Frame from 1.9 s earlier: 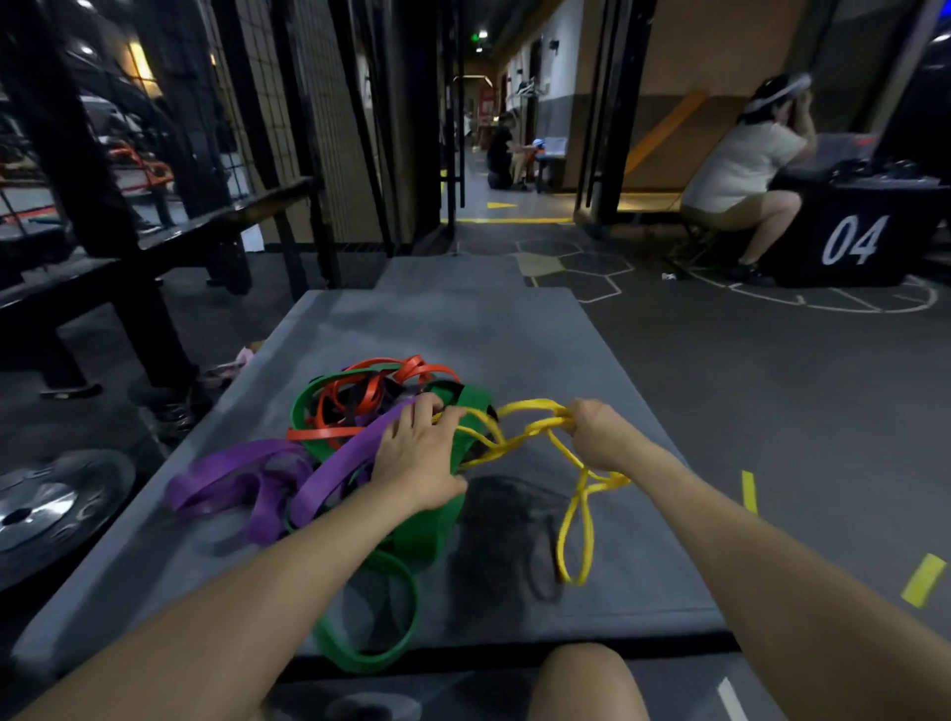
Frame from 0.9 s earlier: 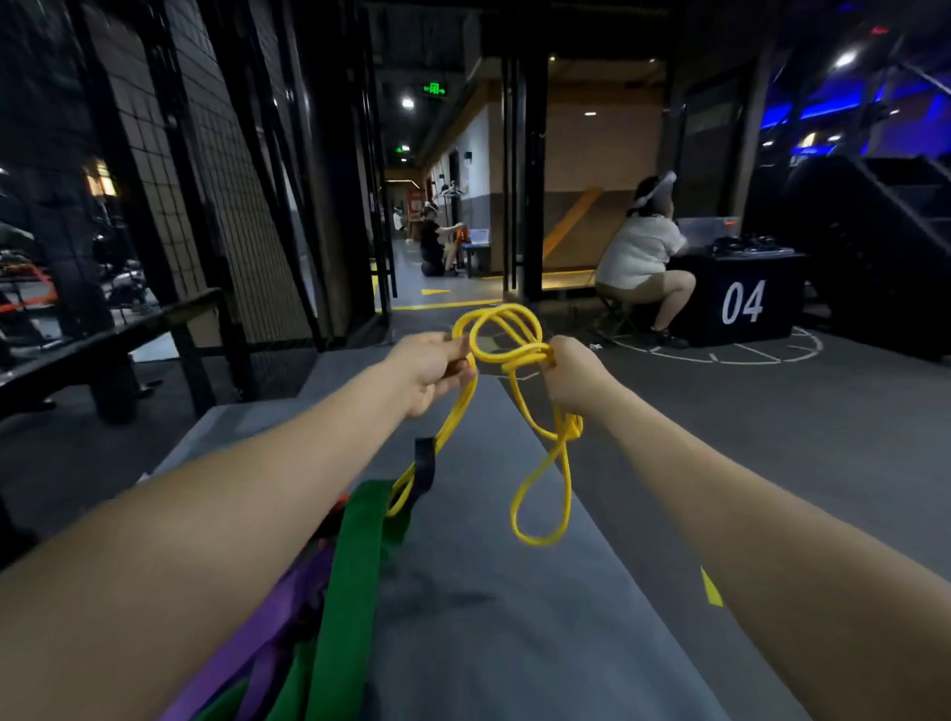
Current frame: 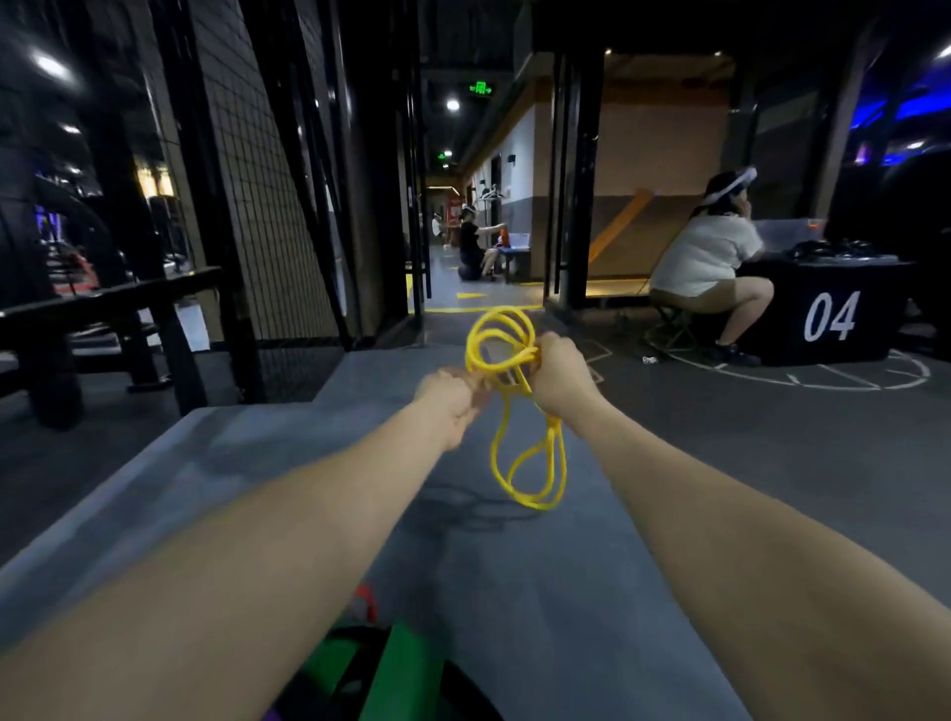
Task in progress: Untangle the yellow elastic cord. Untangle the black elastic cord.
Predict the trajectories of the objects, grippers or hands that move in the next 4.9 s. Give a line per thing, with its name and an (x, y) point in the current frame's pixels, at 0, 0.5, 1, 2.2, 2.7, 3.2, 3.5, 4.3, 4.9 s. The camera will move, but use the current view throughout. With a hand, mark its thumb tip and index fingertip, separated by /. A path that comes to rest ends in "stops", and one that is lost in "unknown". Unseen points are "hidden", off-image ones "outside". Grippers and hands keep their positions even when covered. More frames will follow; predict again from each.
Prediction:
yellow elastic cord: (516, 387) (518, 491) (532, 514) stops
green resistance band: (398, 672) (398, 672) (398, 672) outside hidden hidden hidden hidden hidden
black resistance band: (453, 691) (453, 691) (453, 691) outside (329, 685) outside outside hidden hidden
left hand: (484, 383)/(486, 377) (444, 490)/(440, 466) (343, 619)/(349, 582) outside/(428, 697) (330, 591)/(284, 655) outside outside outside outside
right hand: (537, 364)/(532, 364) (528, 504)/(536, 470) (434, 638)/(467, 583) outside outside outside outside outside outside

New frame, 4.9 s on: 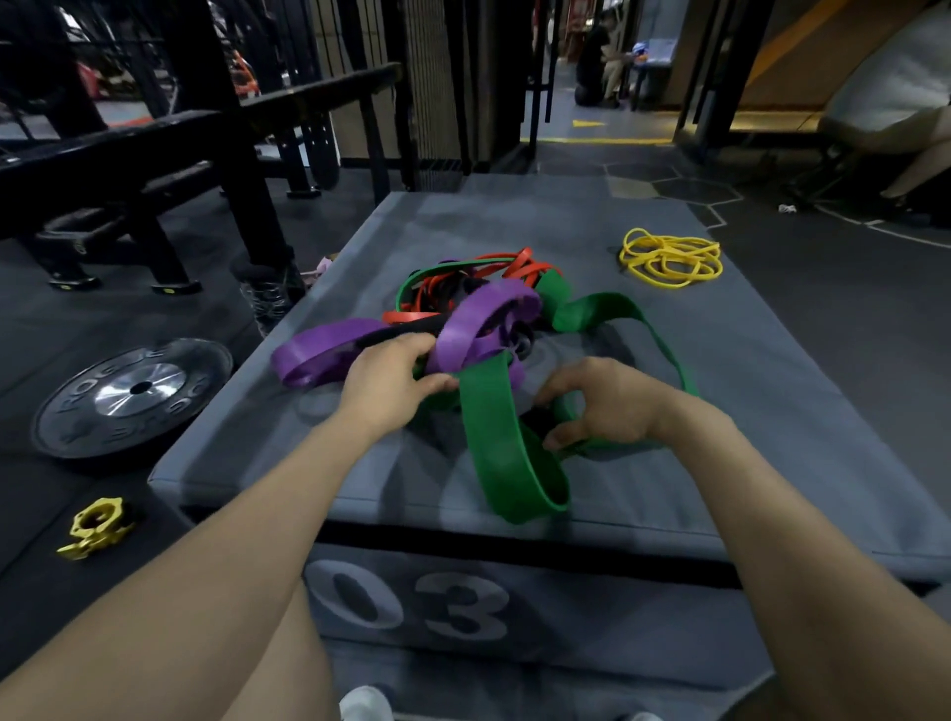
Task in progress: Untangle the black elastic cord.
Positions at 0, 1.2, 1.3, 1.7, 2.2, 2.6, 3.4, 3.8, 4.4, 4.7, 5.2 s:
green resistance band: (513, 431) (522, 359) (536, 356) (568, 352) (517, 337) (540, 354) (567, 352) (568, 268) (547, 343) (548, 345) (576, 293)
purple resistance band: (446, 334) (414, 329) (412, 323) (478, 406) (468, 390) (472, 396) (440, 302) (412, 207) (448, 287) (443, 275) (456, 286)
left hand: (460, 371)/(441, 355) (460, 335)/(435, 351) (463, 335)/(435, 342) (513, 392)/(505, 374) (437, 288)/(415, 298) (451, 343)/(461, 340) (419, 250)/(412, 253) (344, 113)/(329, 121) (463, 220)/(461, 223) (465, 217)/(467, 213) (426, 187)/(430, 204)
right hand: (541, 442)/(530, 403) (541, 385)/(553, 377) (564, 317)/(581, 320) (591, 194)/(592, 210) (514, 294)/(524, 298) (514, 352)/(523, 320) (563, 271)/(580, 268) (607, 136)/(607, 165) (537, 242)/(554, 241) (473, 284)/(492, 292) (540, 237)/(536, 227)

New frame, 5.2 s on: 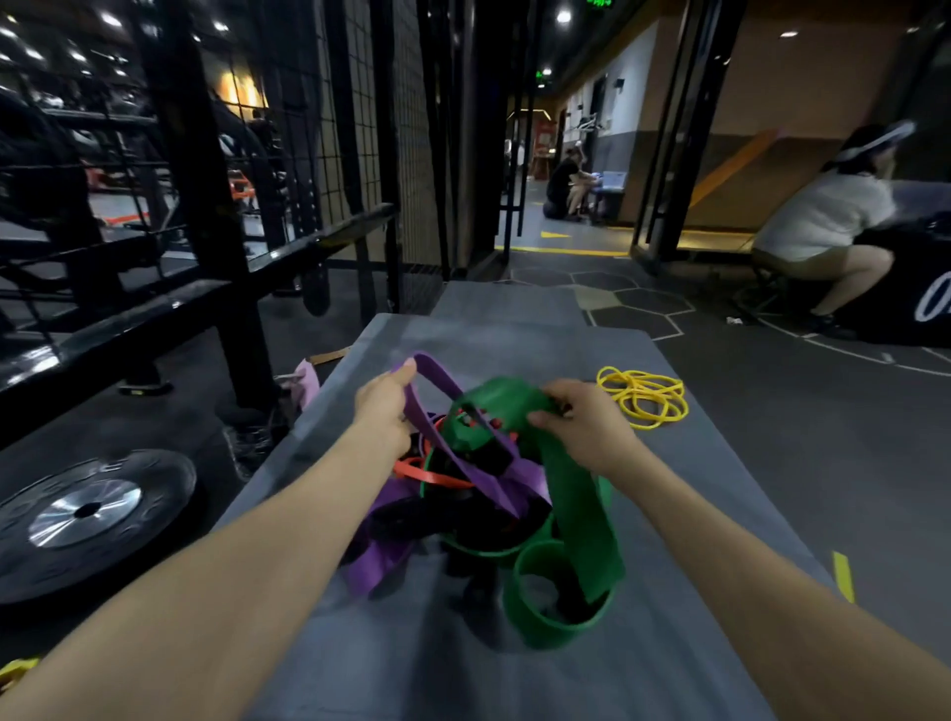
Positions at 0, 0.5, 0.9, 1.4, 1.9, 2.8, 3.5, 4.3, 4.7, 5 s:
green resistance band: (565, 491) (607, 455) (557, 494) (566, 528) (566, 528) (566, 528) (566, 528) (566, 528) (609, 519) (607, 511)
purple resistance band: (446, 453) (411, 431) (393, 457) (514, 454) (541, 481) (576, 481) (398, 527) stops
black resistance band: (446, 513) (446, 513) (446, 513) (446, 513) (462, 498) (504, 492) (483, 413) (541, 383) (566, 395) (558, 396)
red resistance band: (438, 461) (438, 461) (438, 461) (438, 461) (438, 461) (438, 461) (466, 490) (469, 456) stops
left hand: (421, 361)/(423, 371) (366, 299)/(365, 298) (404, 354)/(405, 348) (499, 389)/(521, 382) (451, 559)/(448, 488) (496, 517)/(500, 482) (491, 412)/(487, 399) (482, 407)/(471, 383) (465, 464)/(443, 444) (451, 424)/(428, 435)
right hand: (527, 420)/(523, 409) (698, 369)/(702, 348) (654, 451)/(632, 437) (519, 423)/(527, 429) (597, 480)/(630, 459) (610, 507)/(603, 460) (492, 422)/(514, 368) (558, 337)/(531, 315) (591, 348)/(561, 333) (593, 366)/(568, 358)

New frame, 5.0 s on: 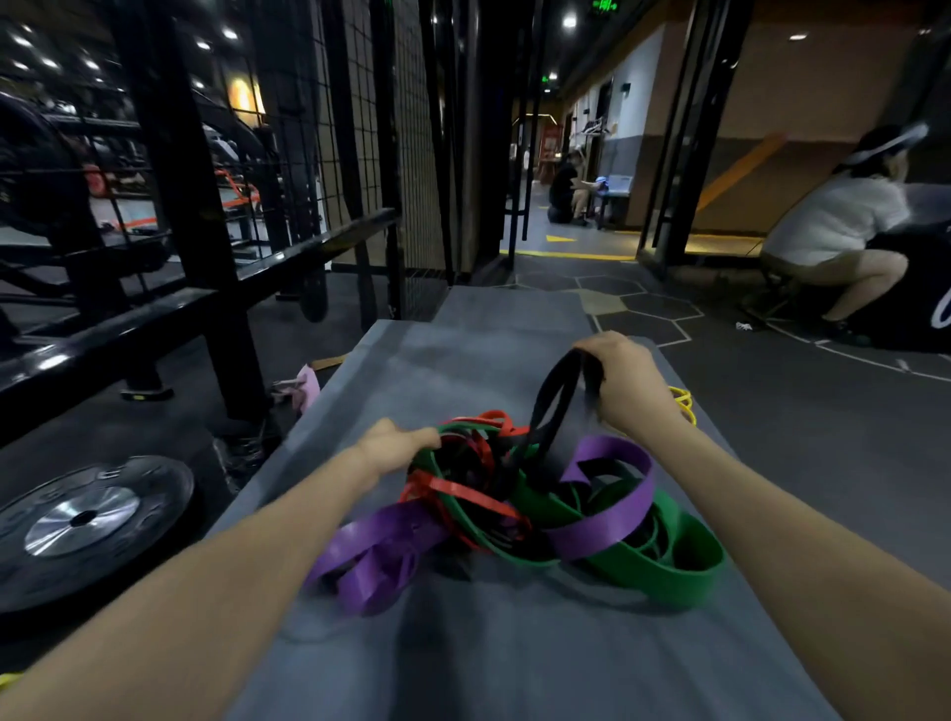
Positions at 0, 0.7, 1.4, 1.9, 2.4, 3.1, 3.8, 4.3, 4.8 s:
green resistance band: (609, 543) (540, 515) (562, 490) (565, 523) stops
purple resistance band: (394, 547) (394, 547) (394, 547) (394, 547) (394, 547) (394, 547) (394, 547) (394, 547) (374, 552)
black resistance band: (557, 416) (522, 421) (489, 489) (454, 428) (444, 395) (454, 430) (505, 424) (501, 441) (480, 436)
red resistance band: (461, 479) (461, 479) (461, 479) (461, 479) (461, 479) (461, 479) (461, 479) (478, 535) (446, 516)
left hand: (447, 440)/(422, 452) (443, 427)/(446, 425) (529, 435)/(527, 452) (450, 366)/(465, 374) (428, 336)/(444, 338) (462, 395)/(482, 395) (441, 439)/(418, 424) (473, 454)/(454, 452) (418, 437)/(420, 438)
right hand: (596, 381)/(570, 372) (586, 372)/(586, 373) (540, 454)/(535, 438) (570, 401)/(569, 380) (469, 408)/(479, 408) (475, 407)/(470, 390) (535, 396)/(555, 413) (528, 443)/(538, 444) (480, 456)/(513, 426)

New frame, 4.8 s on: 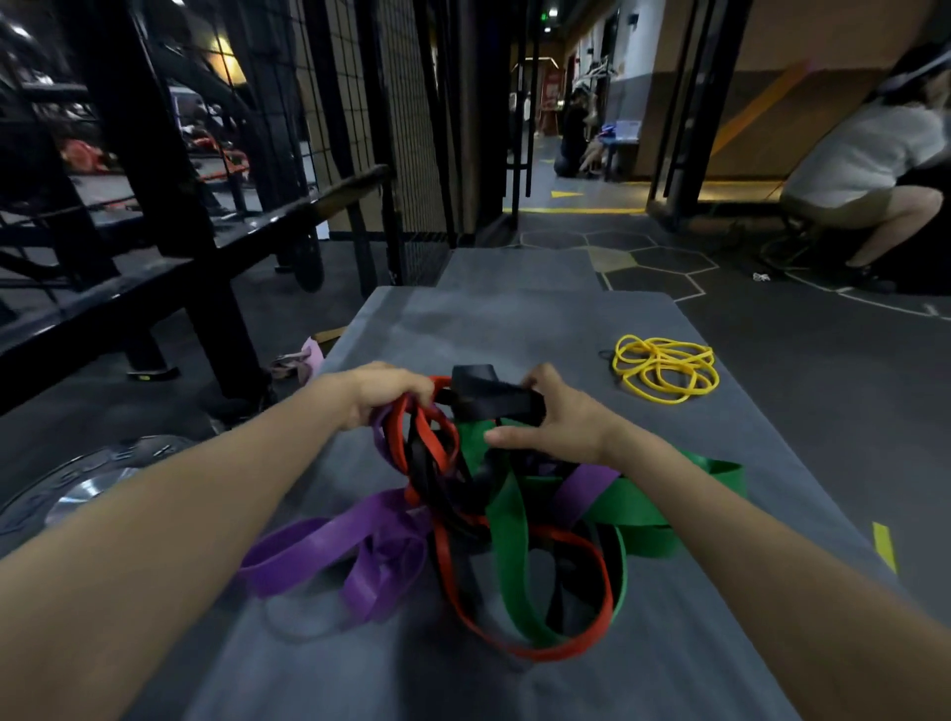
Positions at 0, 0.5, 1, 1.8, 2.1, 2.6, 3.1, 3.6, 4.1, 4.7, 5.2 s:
black resistance band: (487, 409) (474, 417) (478, 430) (489, 486) (469, 470) (474, 459) (463, 324) (451, 299) (481, 350) (470, 281) (485, 327)
red resistance band: (453, 498) (438, 494) (452, 500) (487, 599) stops
left hand: (422, 410)/(423, 411) (431, 408)/(423, 418) (448, 369)/(456, 400) (447, 413)/(437, 444) (446, 445)/(443, 422) (443, 415)/(448, 399) (444, 231)/(438, 218) (422, 103)/(415, 107) (407, 236)/(428, 263) (504, 360)/(472, 373) (453, 266)/(453, 299)
right hand: (488, 429)/(523, 395) (511, 425)/(528, 419) (483, 456)/(496, 432) (512, 446)/(498, 443) (489, 450)/(472, 441) (509, 445)/(487, 433) (546, 329)/(539, 334) (434, 390)/(435, 397) (464, 373)/(490, 379) (486, 148)/(490, 154) (520, 318)/(541, 309)

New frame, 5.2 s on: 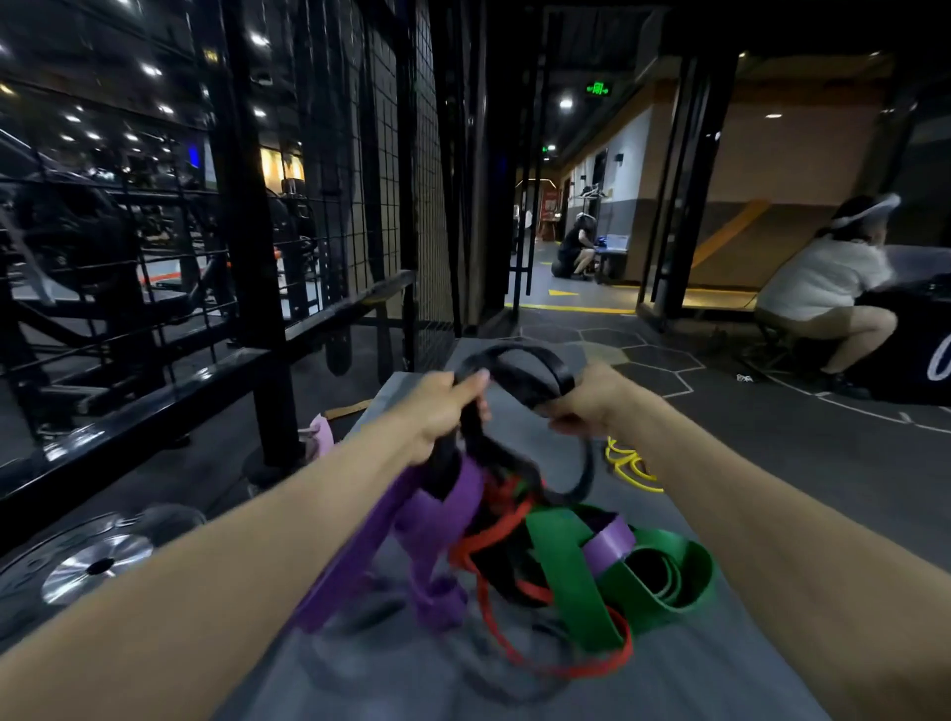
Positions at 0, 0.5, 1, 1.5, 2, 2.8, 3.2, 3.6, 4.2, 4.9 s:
purple resistance band: (423, 535) (423, 535) (423, 535) (408, 580) (418, 598) (448, 566) (463, 552) (423, 586) (434, 597) (429, 566)
black resistance band: (505, 416) (481, 441) (458, 470) (441, 481) (444, 489) (436, 553) (422, 567) (379, 619) (355, 643) (380, 605)
left hand: (485, 371)/(485, 395) (502, 374)/(501, 377) (476, 407)/(475, 406) (467, 410)/(472, 421) (472, 421)/(475, 431) (417, 511)/(421, 503) (396, 510)/(394, 503) (360, 584)/(359, 578) (325, 592)/(336, 586) (329, 549)/(339, 552)
right hand: (532, 410)/(548, 404) (490, 477)/(488, 455) (462, 531)/(473, 537) (451, 535)/(449, 538) (432, 559)/(434, 543) (526, 506)/(530, 506) (597, 533)/(596, 535) (482, 536)/(470, 496) (372, 638)/(364, 578) (490, 490)/(487, 474)

